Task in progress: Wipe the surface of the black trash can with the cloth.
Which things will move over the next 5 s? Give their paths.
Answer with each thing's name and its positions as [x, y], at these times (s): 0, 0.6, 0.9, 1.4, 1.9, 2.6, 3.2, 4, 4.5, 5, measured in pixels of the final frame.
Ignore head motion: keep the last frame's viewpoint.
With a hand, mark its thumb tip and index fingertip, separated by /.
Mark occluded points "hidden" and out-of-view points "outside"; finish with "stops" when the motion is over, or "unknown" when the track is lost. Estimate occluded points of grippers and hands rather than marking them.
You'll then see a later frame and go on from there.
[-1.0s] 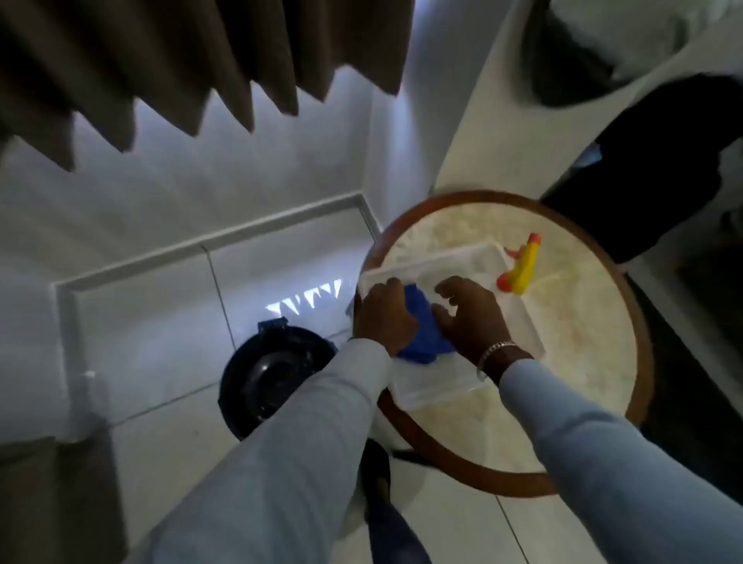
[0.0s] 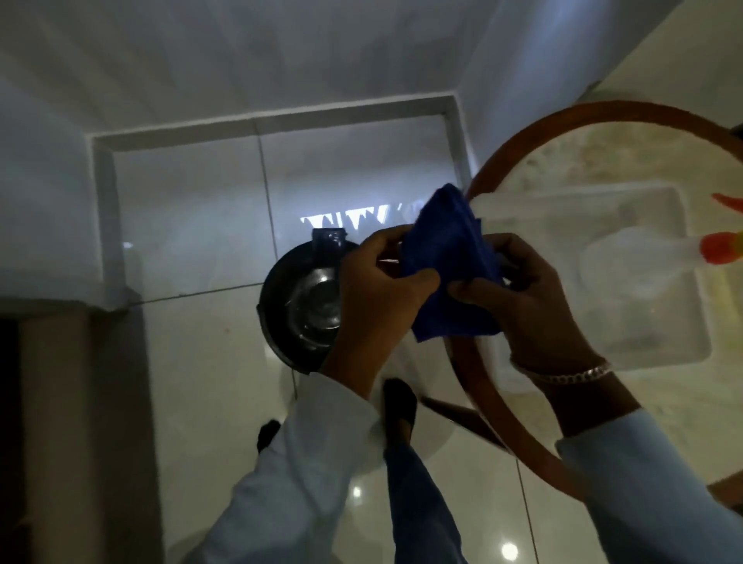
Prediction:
blue cloth: [450, 265] [332, 282] [331, 291] [348, 305] [341, 302] [320, 288] [316, 319] [342, 327] [344, 322] [370, 323]
left hand: [432, 276]/[425, 233] [318, 349]/[284, 286] [319, 353]/[289, 277] [316, 353]/[289, 277] [316, 355]/[287, 279] [303, 355]/[289, 275] [302, 353]/[289, 277] [300, 355]/[288, 277] [299, 355]/[288, 278] [306, 354]/[296, 287]
right hand: [451, 291]/[466, 255] [344, 307]/[340, 282] [319, 301]/[318, 268] [331, 317]/[343, 288] [327, 311]/[334, 287] [303, 296]/[303, 274] [297, 340]/[292, 319] [353, 353]/[312, 351] [312, 353]/[313, 321] [360, 353]/[365, 296]

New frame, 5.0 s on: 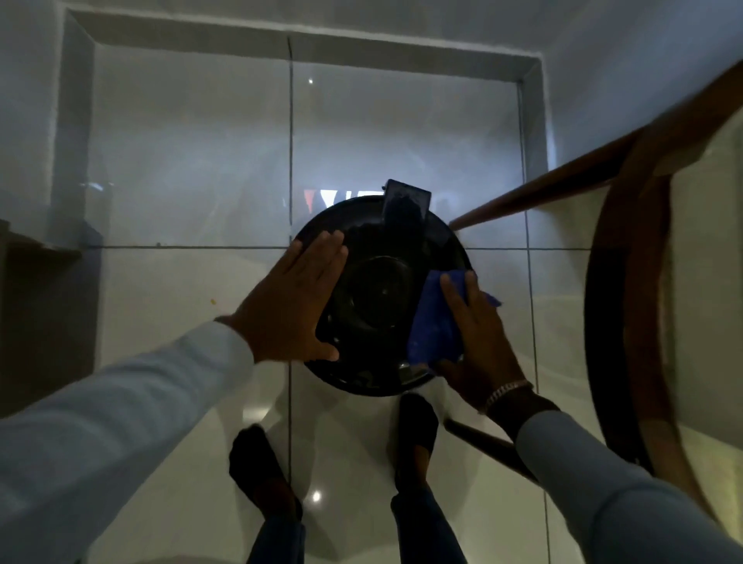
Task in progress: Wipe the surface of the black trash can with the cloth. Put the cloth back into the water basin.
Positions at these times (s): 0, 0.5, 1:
blue cloth: [446, 317] [462, 286] outside
left hand: [344, 350]/[344, 247] [483, 271]/[463, 272] outside
right hand: [421, 359]/[448, 276] [465, 300]/[473, 260] outside

